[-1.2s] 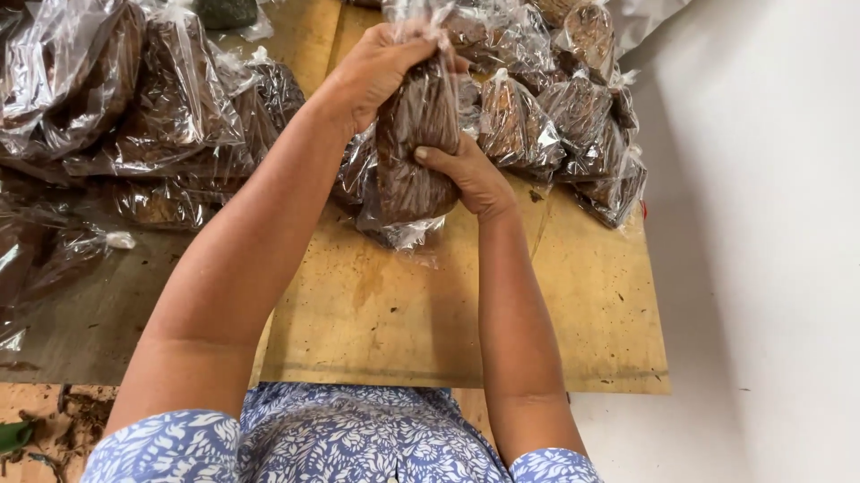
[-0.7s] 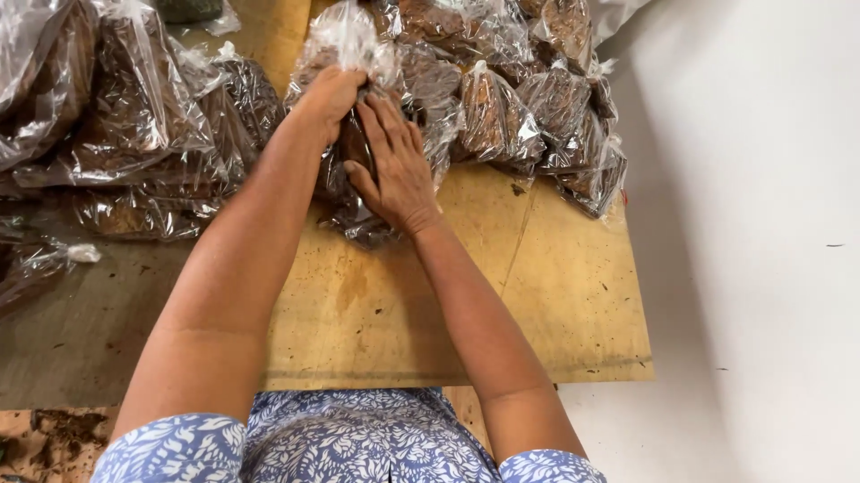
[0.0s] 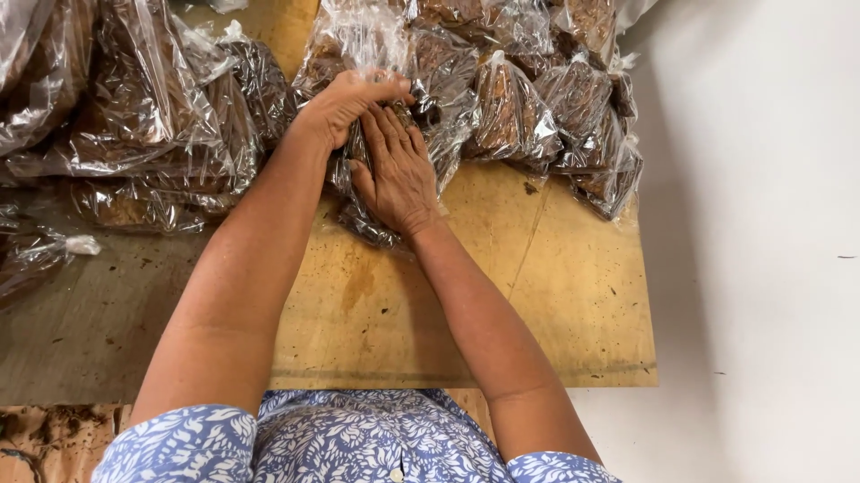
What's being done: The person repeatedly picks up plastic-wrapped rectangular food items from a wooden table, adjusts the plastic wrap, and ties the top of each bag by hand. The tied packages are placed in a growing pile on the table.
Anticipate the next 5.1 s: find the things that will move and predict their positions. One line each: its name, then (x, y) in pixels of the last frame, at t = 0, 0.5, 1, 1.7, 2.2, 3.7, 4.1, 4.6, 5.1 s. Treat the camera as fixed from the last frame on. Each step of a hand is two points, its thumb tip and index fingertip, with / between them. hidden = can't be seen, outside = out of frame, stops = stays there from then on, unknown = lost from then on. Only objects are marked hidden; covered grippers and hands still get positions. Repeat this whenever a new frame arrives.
clear plastic bag of dark brown food: (376, 150) (379, 148) (379, 152) (396, 156) (414, 188) (347, 173) (383, 150) (651, 97) (464, 194)
left hand: (407, 85)/(398, 82) (383, 71)/(398, 89) (377, 72)/(389, 89) (416, 49)/(416, 75) (477, 128)/(475, 160) (452, 122)/(431, 160) (474, 83)/(445, 114) (575, 62)/(588, 67) (475, 121)/(492, 108)
right hand: (353, 158)/(366, 109) (353, 160)/(365, 112) (355, 159)/(366, 113) (434, 106)/(439, 73) (466, 60)/(439, 66) (457, 105)/(439, 96) (511, 81)/(509, 113) (520, 142)/(498, 162) (475, 97)/(463, 95)

